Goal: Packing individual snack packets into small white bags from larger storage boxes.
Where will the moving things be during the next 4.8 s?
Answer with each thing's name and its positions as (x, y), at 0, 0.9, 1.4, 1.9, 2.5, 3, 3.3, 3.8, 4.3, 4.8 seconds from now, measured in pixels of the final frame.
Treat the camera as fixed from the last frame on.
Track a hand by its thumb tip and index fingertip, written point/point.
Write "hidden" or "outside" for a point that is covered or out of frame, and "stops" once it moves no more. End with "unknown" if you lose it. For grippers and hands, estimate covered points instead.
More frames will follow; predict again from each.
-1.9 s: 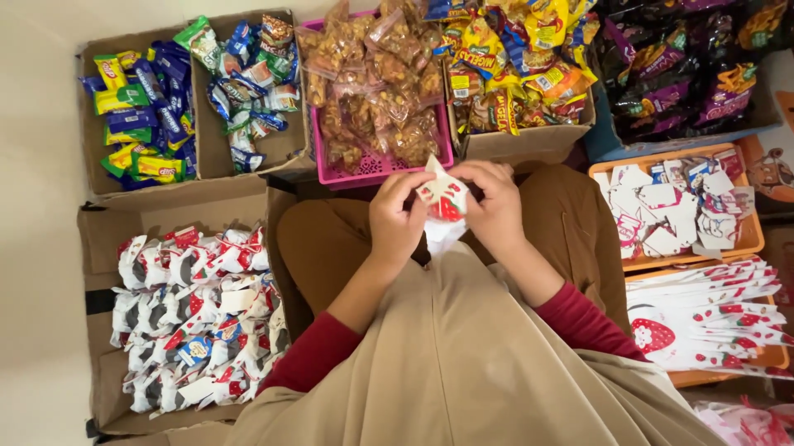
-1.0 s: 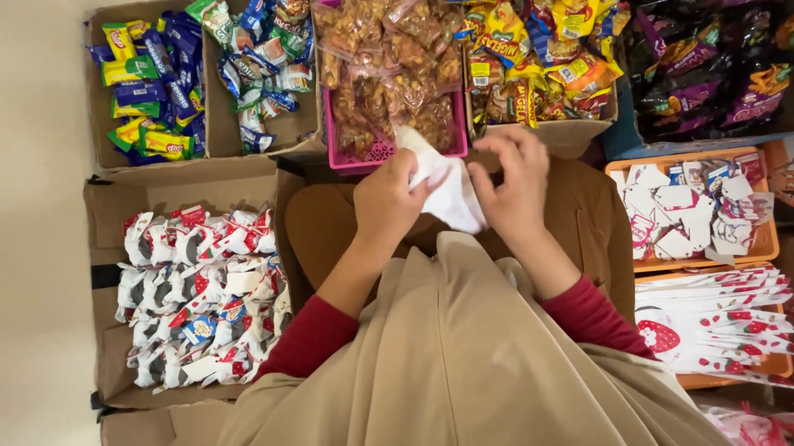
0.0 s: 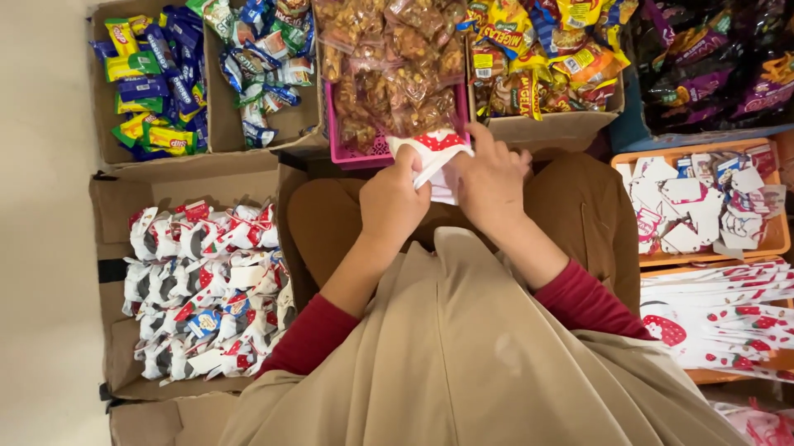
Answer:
white strawberry-print bag: (435, 161) (426, 175) (346, 193) (318, 199) (317, 196) (317, 191) (318, 198) (308, 204) (301, 192) (290, 170)
clear packet of brown snacks: hidden hidden hidden (425, 108) (380, 97) (351, 136) (330, 145) (303, 199) (298, 185) (292, 172)
left hand: (424, 177)/(414, 167) (401, 182)/(380, 164) (329, 187)/(318, 185) (292, 199)/(288, 194) (291, 200)/(284, 199) (292, 204)/(288, 209) (295, 207)/(292, 210) (292, 209)/(292, 209) (278, 193)/(278, 197) (269, 173)/(265, 177)
right hand: (464, 183)/(458, 168) (458, 191)/(444, 162) (409, 146)/(402, 138) (411, 122)/(414, 102) (391, 87)/(394, 84) (360, 110)/(343, 129) (341, 158)/(328, 125) (329, 198)/(309, 189) (321, 210)/(307, 198) (286, 129)/(274, 135)

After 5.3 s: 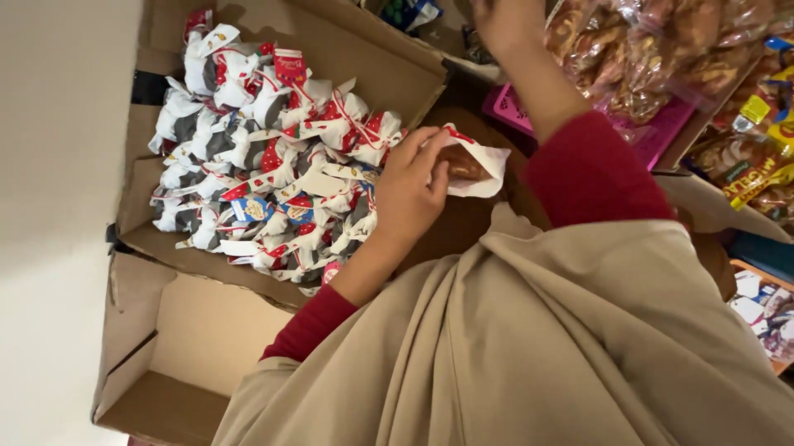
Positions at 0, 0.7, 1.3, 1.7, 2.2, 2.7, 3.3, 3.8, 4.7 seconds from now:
white strawberry-print bag: (469, 166) (478, 223) (477, 228) (473, 218) (506, 182) (504, 131) (522, 120) (501, 202) (493, 277)
clear packet of brown snacks: (463, 165) (476, 221) (483, 204) (488, 192) (494, 176) (498, 126) (514, 115) hidden hidden
blue snack packet: hidden (523, 187) (481, 227) (486, 199) (493, 162) (494, 112) (517, 101) hidden hidden
yellow-green snack packet: hidden hidden hidden hidden hidden hidden hidden (514, 205) (485, 272)
left hand: (442, 166)/(449, 135) (458, 197)/(455, 186) (454, 222)/(443, 213) (475, 228)/(462, 224) (445, 162)/(424, 152) outside outside (497, 219)/(498, 186) (460, 285)/(474, 265)

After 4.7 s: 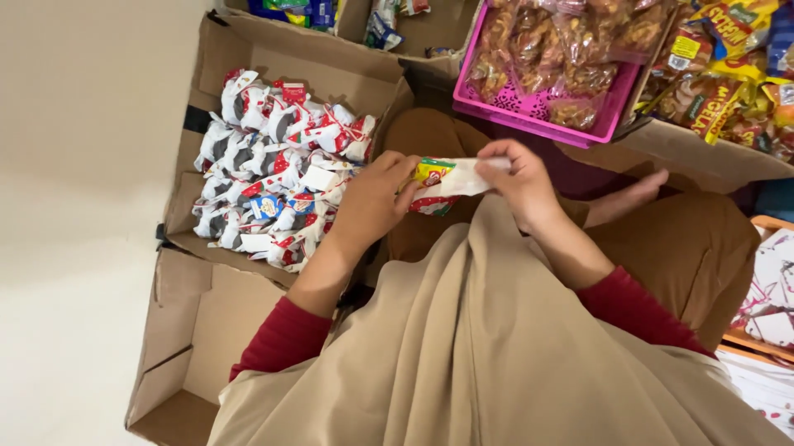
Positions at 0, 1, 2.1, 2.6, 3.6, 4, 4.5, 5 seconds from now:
white strawberry-print bag: (449, 183) (521, 210) (764, 247) outside outside outside outside outside
yellow-green snack packet: (433, 171) (515, 203) (765, 245) (793, 263) outside outside outside outside
white paper tag: hidden hidden hidden hidden (743, 299) (763, 321) outside outside
left hand: (415, 189)/(421, 165) (516, 217)/(529, 185) outside outside outside outside outside outside
right hand: (475, 167)/(480, 153) (513, 231)/(519, 169) (729, 264)/(784, 264) (738, 265)/(790, 266) (727, 302)/(736, 307) outside outside outside

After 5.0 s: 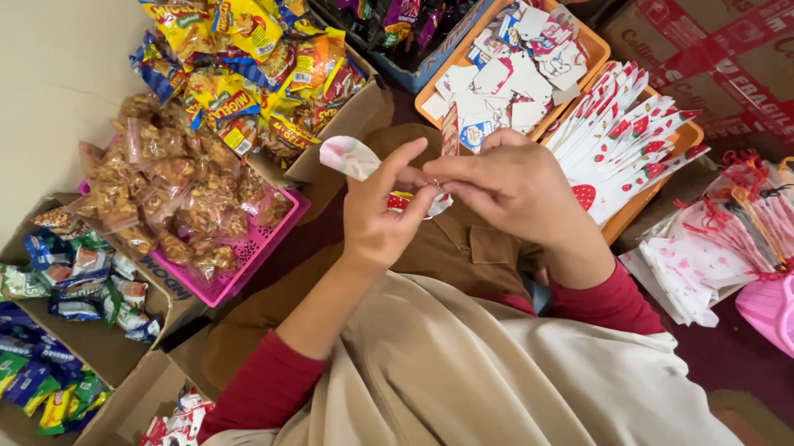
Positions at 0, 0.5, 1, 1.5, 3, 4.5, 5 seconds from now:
white strawberry-print bag: (407, 196) (408, 195) (422, 183) (410, 178) (411, 190) (408, 186) (370, 226)
white paper tag: (449, 134) (425, 193) hidden hidden hidden (396, 157) (347, 207)
left hand: (435, 186)/(423, 146) (446, 199)/(435, 168) (432, 188)/(422, 185) (419, 194)/(405, 170) (412, 173)/(409, 170) (360, 166)/(364, 165) (384, 244)/(349, 205)
right hand: (450, 178)/(432, 165) (446, 183)/(440, 180) (460, 158)/(452, 126) (443, 166)/(434, 163) (426, 180)/(425, 176) (446, 207)/(444, 203) (418, 203)/(394, 188)

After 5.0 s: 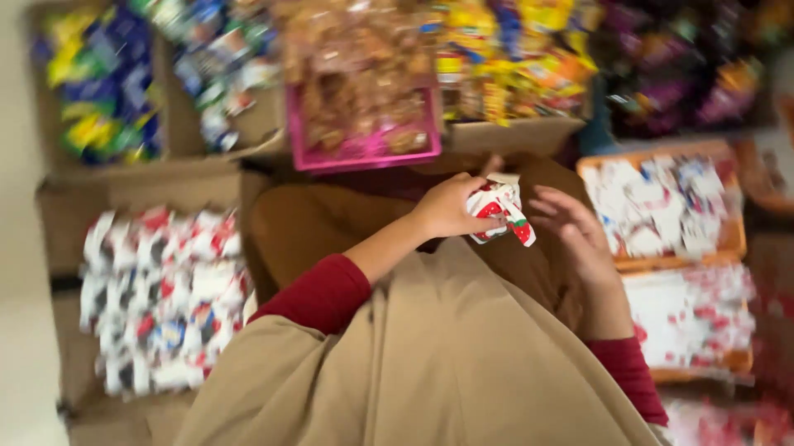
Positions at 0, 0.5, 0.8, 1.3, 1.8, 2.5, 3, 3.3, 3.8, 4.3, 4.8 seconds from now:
white strawberry-print bag: (496, 208) (157, 288) (113, 270) (70, 226) (93, 224) (75, 230) (109, 215) stops
white paper tag: (502, 180) (125, 294) (101, 253) (45, 230) (57, 225) stops
left hand: (496, 230)/(487, 180) (180, 285)/(142, 290) (126, 271)/(95, 282) (92, 245)/(65, 243) (111, 231)/(88, 242) (114, 217)/(82, 221) (329, 215)/(314, 202) (326, 186)/(310, 181) (332, 176)/(317, 178) stops
right hand: (560, 225)/(540, 198) (509, 188)/(515, 181) (509, 181)/(513, 173) (505, 171)/(508, 164) (508, 166)/(512, 161) (504, 170)/(506, 161) (513, 177)/(518, 168) (550, 209)/(556, 195) (603, 311)/(633, 291) (619, 311)/(622, 312) (617, 314)/(617, 317)

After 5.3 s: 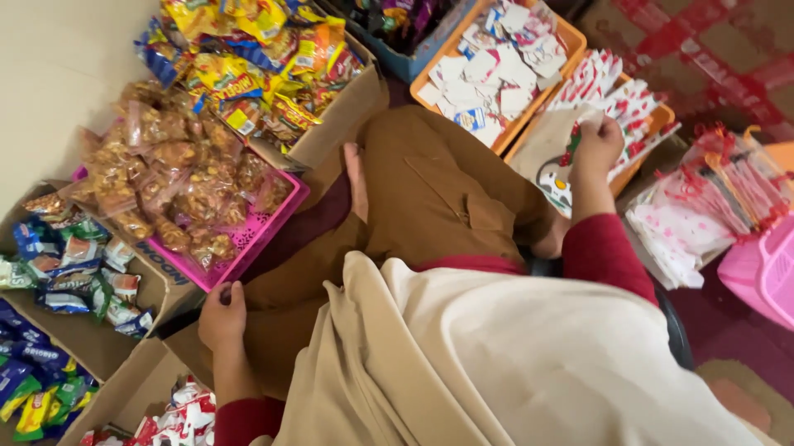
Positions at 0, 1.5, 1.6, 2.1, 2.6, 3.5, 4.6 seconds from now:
white strawberry-print bag: (571, 142) (261, 274) (266, 282) (276, 270) (269, 290) (257, 275) (274, 273)
left hand: (237, 281)/(231, 284) (256, 264)/(258, 264) (261, 268)/(256, 268) (242, 295)/(217, 284) (235, 288)/(239, 302) (216, 327)/(195, 310) (221, 291)/(216, 285)
right hand: (581, 123)/(583, 121) (272, 310)/(255, 295) (258, 289)/(238, 269) (266, 242)/(259, 244) (249, 274)/(219, 240) (272, 259)/(222, 241) (273, 265)/(256, 245)

